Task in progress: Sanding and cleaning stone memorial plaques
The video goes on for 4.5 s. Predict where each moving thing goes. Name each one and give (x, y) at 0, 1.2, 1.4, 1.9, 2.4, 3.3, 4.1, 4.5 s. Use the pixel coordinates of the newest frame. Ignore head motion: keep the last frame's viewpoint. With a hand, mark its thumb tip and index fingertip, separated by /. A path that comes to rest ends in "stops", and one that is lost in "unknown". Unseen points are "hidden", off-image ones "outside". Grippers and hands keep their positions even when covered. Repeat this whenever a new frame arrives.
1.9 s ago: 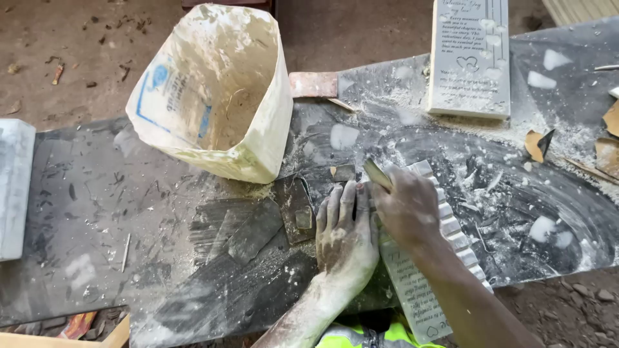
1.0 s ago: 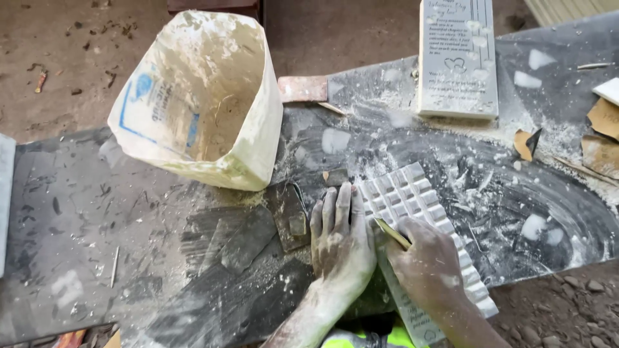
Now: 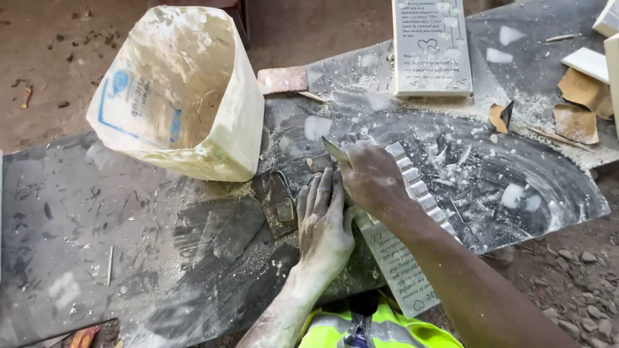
grey plaque with chocolate-bar grid and 'Babe' inscription: (399, 228) (401, 230) (404, 226) stops
grey-green square of sandpaper: (336, 152) (345, 169) (375, 206) (372, 190) (378, 207) (417, 188) (458, 252) (470, 266)
left hand: (355, 212)/(339, 177) (346, 212)/(336, 178) (348, 212)/(337, 178) (356, 207)/(339, 180) (356, 206)/(339, 178) (358, 208)/(339, 178) (407, 212)/(388, 170) (408, 209)/(386, 172)
right hand: (344, 165)/(348, 169) (350, 172)/(354, 185) (376, 217)/(379, 217) (372, 203)/(378, 203) (371, 217)/(381, 222) (412, 208)/(411, 206) (449, 255)/(461, 252) (460, 274)/(470, 270)

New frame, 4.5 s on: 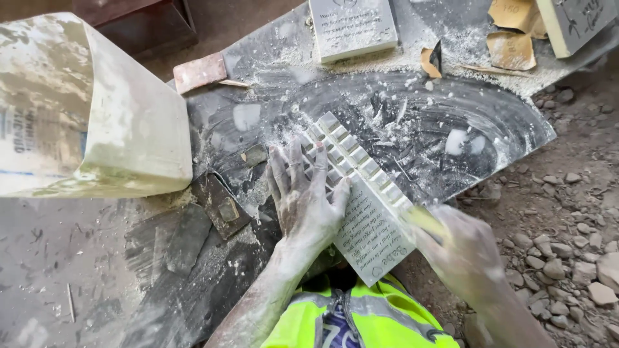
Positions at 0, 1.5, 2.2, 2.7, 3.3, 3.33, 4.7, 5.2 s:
grey-green square of sandpaper: (426, 222) (337, 119) (460, 249) (417, 232) hidden hidden (476, 237) (456, 211)
left hand: (348, 181)/(321, 146) (346, 182)/(322, 144) (347, 182)/(320, 144) (345, 181)/(320, 142) (341, 177)/(320, 142) (342, 177)/(320, 142) (338, 177)/(302, 145) (340, 178)/(303, 142)
right hand: (416, 233)/(427, 226) (335, 130)/(344, 128) (448, 250)/(459, 249) (408, 229)/(409, 225) (350, 154)/(349, 166) (361, 168)/(360, 179) (465, 238)/(486, 251) (438, 214)/(451, 207)

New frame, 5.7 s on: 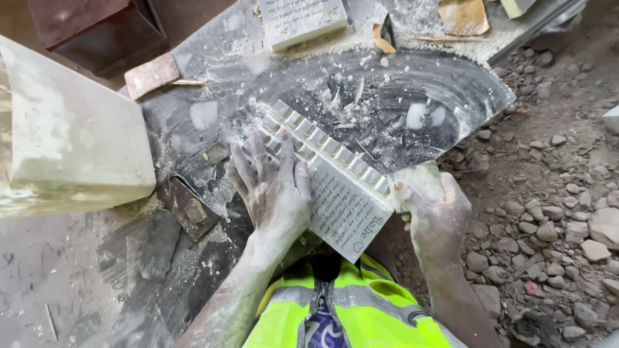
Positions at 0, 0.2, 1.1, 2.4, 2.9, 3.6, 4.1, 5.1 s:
grey plaque with chocolate-bar grid and 'Babe' inscription: (321, 180) (320, 179) (320, 183) (318, 181) (323, 182) (313, 162) (323, 162) (322, 157)
grey-green square of sandpaper: (418, 183) (419, 186) (413, 190) (442, 195) (431, 190) (313, 231) (320, 218) (309, 206)
left hand: (301, 162)/(283, 135) (299, 164)/(286, 133) (301, 166)/(290, 136) (394, 187)/(385, 187) (301, 211)/(300, 226) (252, 188)/(253, 147) (272, 191)/(271, 164) (272, 186)/(269, 161)
right hand: (400, 183)/(415, 179) (407, 191)/(419, 184) (390, 197)/(403, 179) (427, 194)/(444, 187) (417, 192)/(425, 178) (297, 240)/(297, 204) (297, 229)/(321, 201) (295, 204)/(310, 204)

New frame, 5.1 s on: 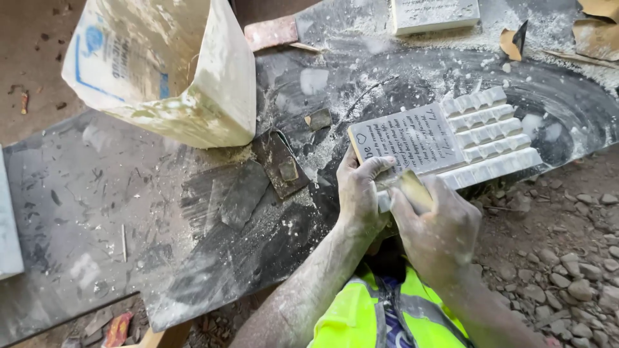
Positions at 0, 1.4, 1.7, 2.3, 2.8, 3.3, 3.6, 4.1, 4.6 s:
grey-green square of sandpaper: (414, 190) (437, 197) (440, 201) (446, 177) (465, 200) (471, 185) (489, 172) (495, 185) (515, 178)
right hand: (398, 186)/(416, 189) (419, 197)/(437, 203) (418, 201)/(439, 202) (429, 174)/(449, 180) (444, 198)/(460, 200) (448, 187)/(469, 185) (454, 171)/(473, 171) (468, 186)/(492, 180) (481, 174)/(506, 171)

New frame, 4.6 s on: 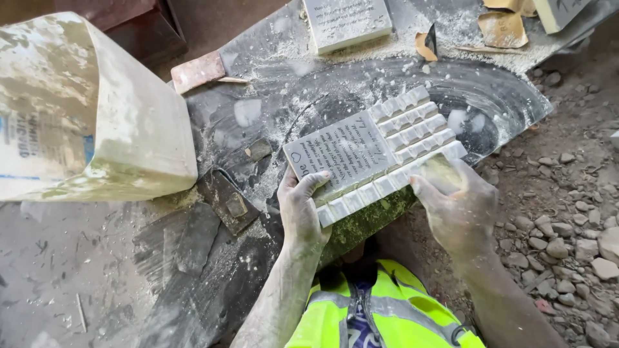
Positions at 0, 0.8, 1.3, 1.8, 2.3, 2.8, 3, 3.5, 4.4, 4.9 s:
grey plaque with chocolate-bar grid and 'Babe' inscription: (373, 155) (368, 154) (367, 153) (363, 157) (370, 160) (499, 91) outside outside outside outside
grey-green square of sandpaper: (439, 174) (458, 171) (442, 160) (400, 67) (460, 66) (463, 70) (464, 71) stops
left hand: (329, 173)/(317, 151) (325, 173)/(314, 151) (326, 173)/(316, 148) (329, 169)/(321, 149) (318, 172)/(309, 150) (459, 89)/(430, 60) outside/(609, 15) outside outside outside
right hand: (413, 174)/(435, 167) (425, 166)/(456, 161) (423, 165)/(445, 156) (380, 80)/(394, 78) (474, 52)/(505, 30) (520, 182)/(612, 107) outside outside outside outside

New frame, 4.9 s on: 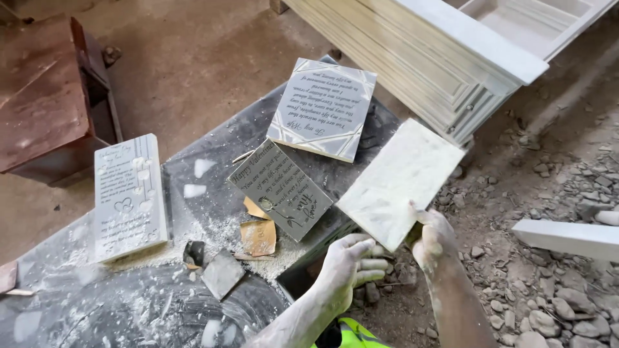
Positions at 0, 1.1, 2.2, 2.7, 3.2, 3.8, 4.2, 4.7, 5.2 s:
grey plaque with chocolate-bar grid and 'Babe' inscription: (401, 184) (331, 247) outside outside outside outside outside outside outside
small folded orange and black sandpaper: (193, 255) (193, 255) (193, 255) (193, 255) (193, 255) (214, 265) outside outside outside
left hand: (371, 241)/(379, 239) (196, 235)/(283, 217) outside outside outside outside outside outside outside
right hand: (410, 206)/(406, 207) (363, 250)/(365, 233) outside outside (189, 286)/(202, 273) (206, 276)/(188, 260) outside outside outside

